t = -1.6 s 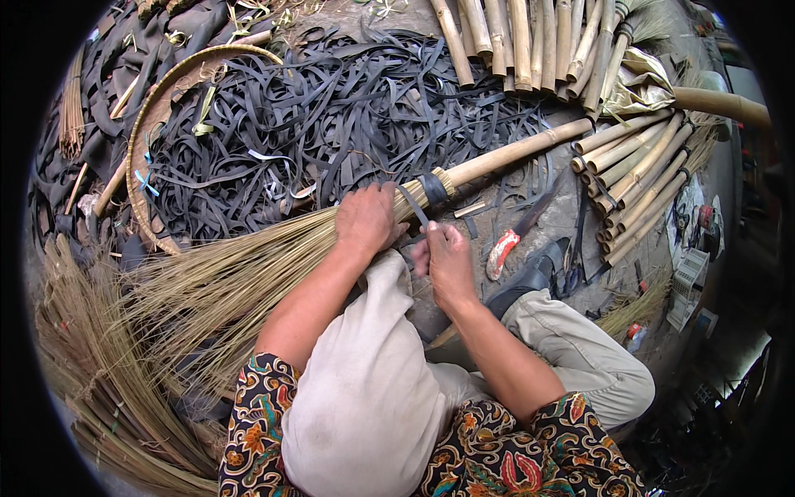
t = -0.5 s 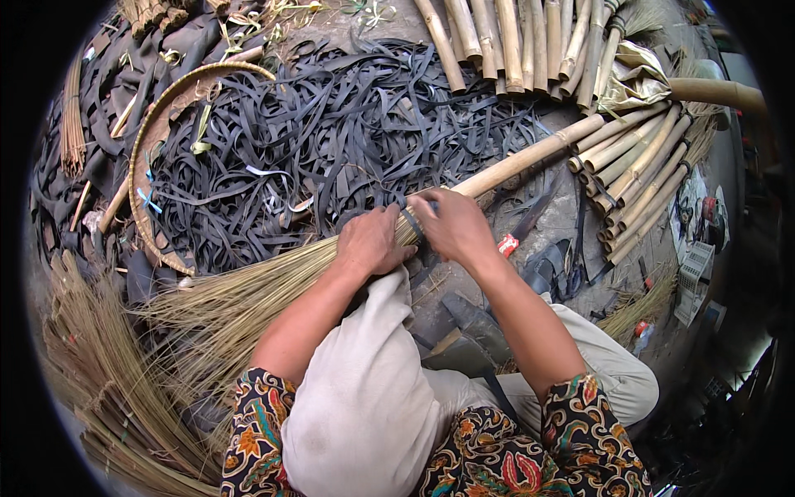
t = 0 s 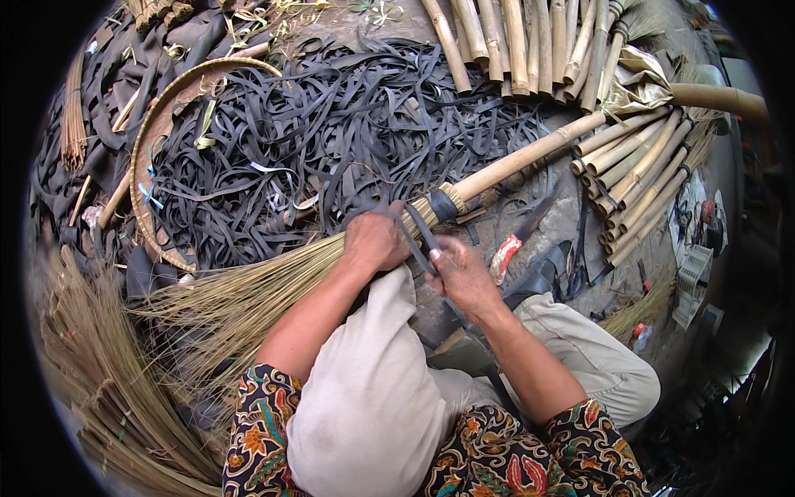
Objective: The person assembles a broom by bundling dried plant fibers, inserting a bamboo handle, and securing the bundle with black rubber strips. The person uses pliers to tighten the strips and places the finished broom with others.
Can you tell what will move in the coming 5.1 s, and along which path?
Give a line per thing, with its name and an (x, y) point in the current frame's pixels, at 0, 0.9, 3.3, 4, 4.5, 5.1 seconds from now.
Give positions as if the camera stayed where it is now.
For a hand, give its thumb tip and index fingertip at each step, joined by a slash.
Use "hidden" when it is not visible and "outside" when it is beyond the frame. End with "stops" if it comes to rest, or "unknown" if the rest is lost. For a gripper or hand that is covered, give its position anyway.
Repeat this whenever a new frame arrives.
broom with bamboo handle: (420, 214) (427, 216) (424, 205) (426, 227) (434, 262) (424, 220)
black rubber strip: (421, 231) (416, 229) (422, 211) (416, 238) (421, 267) (422, 221)
left hand: (408, 244)/(395, 213) (418, 264)/(411, 238) (414, 243)/(407, 190) (417, 269)/(418, 222) (416, 306)/(426, 278) (419, 255)/(405, 221)
right hand: (434, 240)/(422, 255) (443, 239)/(442, 234) (431, 207)/(430, 223) (443, 257)/(444, 263) (427, 231)/(437, 221) (424, 198)/(431, 208)

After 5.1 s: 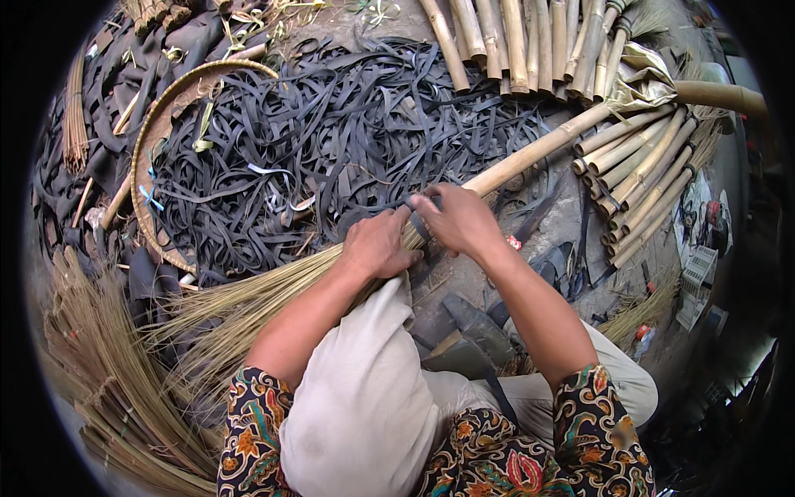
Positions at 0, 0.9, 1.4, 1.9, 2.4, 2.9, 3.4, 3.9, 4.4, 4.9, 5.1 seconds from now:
broom with bamboo handle: (420, 221) (421, 214) (433, 238) (423, 221) (425, 222) (425, 212) (428, 219) (427, 213) (430, 221) (416, 216) (416, 217)
black rubber strip: (417, 222) (424, 248) (421, 244) (417, 223) (422, 238) (419, 216) (423, 225) (427, 232) (421, 239) (408, 223) (410, 224)
left hand: (414, 257)/(401, 222) (407, 262)/(405, 225) (418, 282)/(423, 253) (414, 258)/(400, 229) (423, 262)/(417, 245) (408, 253)/(401, 202) (416, 254)/(399, 216) (423, 243)/(396, 212) (426, 247)/(414, 235) (417, 241)/(395, 220) (420, 243)/(392, 224)
right hand: (418, 199)/(427, 210) (466, 304)/(466, 305) (431, 238)/(433, 227) (406, 180)/(412, 206) (447, 262)/(446, 275) (427, 225)/(437, 248) (430, 234)/(427, 251) (454, 274)/(442, 285) (441, 276)/(437, 278) (439, 238)/(444, 233) (412, 202)/(412, 183)

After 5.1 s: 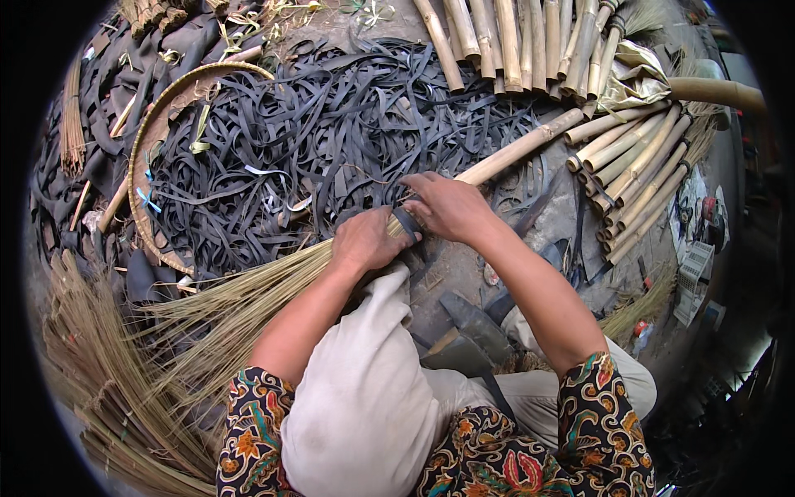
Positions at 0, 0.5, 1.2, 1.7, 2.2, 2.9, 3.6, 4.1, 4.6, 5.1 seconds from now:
broom with bamboo handle: (412, 216) (408, 216) (411, 207) (417, 211) (415, 200) (288, 119) outside hidden hidden hidden
black rubber strip: (406, 222) (400, 217) (402, 213) (409, 220) (407, 206) (298, 120) outside hidden hidden hidden
left hand: (416, 242)/(388, 223) (410, 236)/(390, 212) (408, 228)/(380, 207) (409, 249)/(387, 215) (407, 234)/(391, 191) (273, 88)/(263, 88) (310, 170)/(313, 153) (300, 305)/(304, 300) (235, 354)/(240, 348) (197, 409)/(180, 420)
right hand: (408, 201)/(408, 182) (404, 219)/(405, 215) (410, 237)/(419, 232) (450, 217)/(453, 181) (439, 213)/(426, 180) (364, 182)/(387, 94) (499, 192)/(507, 191) (617, 28)/(626, 16) (613, 48)/(610, 44) (623, 111)/(618, 106)

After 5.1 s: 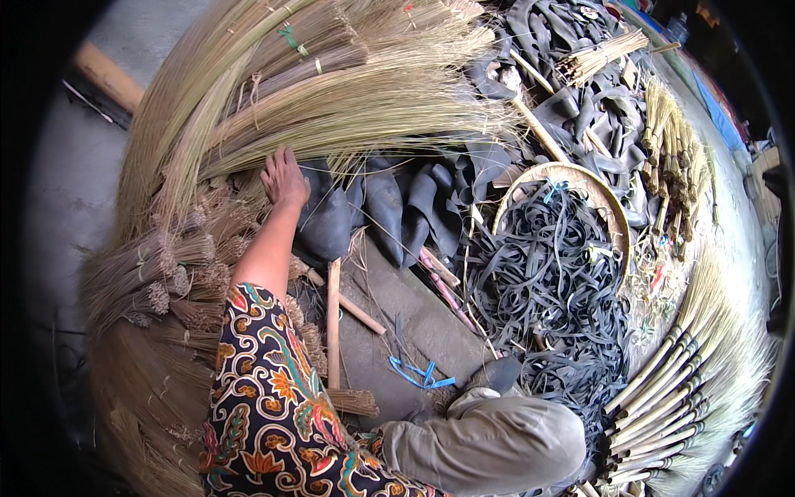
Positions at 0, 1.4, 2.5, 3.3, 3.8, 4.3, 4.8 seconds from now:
bundle of dried plant fibers: (342, 130) (176, 17) (739, 372) (750, 383) (734, 413) (753, 310) (716, 440)
thin pale fiber tie: hidden (300, 247) (428, 357) (536, 409) hidden hidden hidden
right hand: (622, 493)/(620, 491) (668, 423)/(685, 404) (634, 438)/(641, 424) (671, 435)/(672, 418) (651, 446)/(662, 429) (593, 431)/(607, 425) (660, 442)/(661, 438)

